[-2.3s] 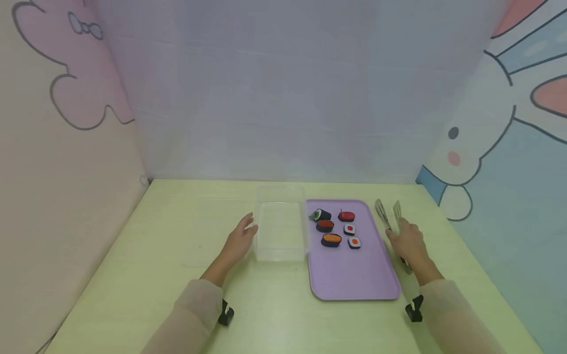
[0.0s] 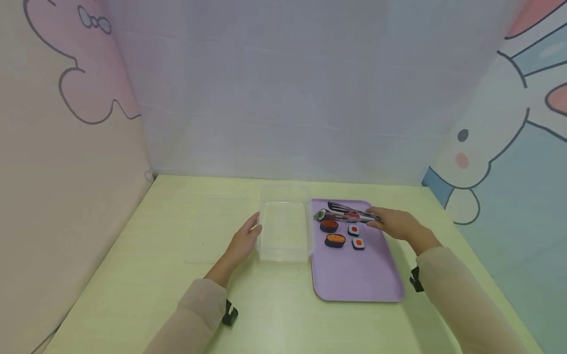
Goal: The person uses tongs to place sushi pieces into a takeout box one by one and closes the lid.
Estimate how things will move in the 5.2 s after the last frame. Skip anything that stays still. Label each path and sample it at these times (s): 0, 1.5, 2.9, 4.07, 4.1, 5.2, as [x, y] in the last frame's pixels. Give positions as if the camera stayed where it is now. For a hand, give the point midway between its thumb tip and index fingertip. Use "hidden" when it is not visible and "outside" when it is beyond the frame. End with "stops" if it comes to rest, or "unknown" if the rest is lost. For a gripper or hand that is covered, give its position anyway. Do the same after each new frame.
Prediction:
metal tongs: [352, 214] [319, 198] [313, 199] [351, 222] [351, 222] [319, 206]
cone-shaped hand roll sushi: [322, 214] [293, 195] [275, 210] stops
dark red roe sushi: [329, 226] [329, 226] [329, 226] [328, 227] [328, 226] [295, 210]
right hand: [366, 219] [335, 204] [325, 205] [363, 226] [363, 226] [333, 210]

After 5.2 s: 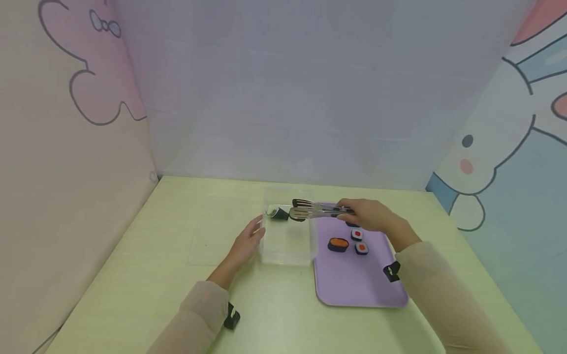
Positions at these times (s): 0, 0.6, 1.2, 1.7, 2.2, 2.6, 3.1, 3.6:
metal tongs: [322, 209] [301, 218] [301, 215] [343, 214] [366, 238] [363, 244] [363, 232] [327, 223]
dark red roe sushi: [299, 213] [278, 224] stops
orange roe sushi: [338, 245] [338, 245] [338, 245] [338, 245] [338, 245] [338, 245] [336, 232] [302, 224]
right hand: [337, 214] [312, 222] [315, 219] [358, 221] [380, 245] [377, 250] [377, 240] [343, 228]

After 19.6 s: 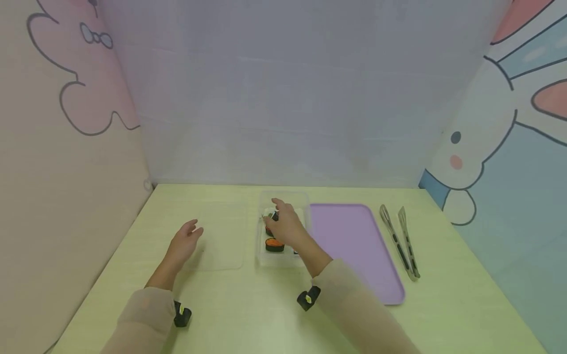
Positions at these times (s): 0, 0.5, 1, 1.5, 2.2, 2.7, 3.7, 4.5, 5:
clear plastic lid: [218, 235] [218, 235] [218, 235] [213, 239] [225, 234] [266, 217] [294, 196] [286, 211] [286, 216]

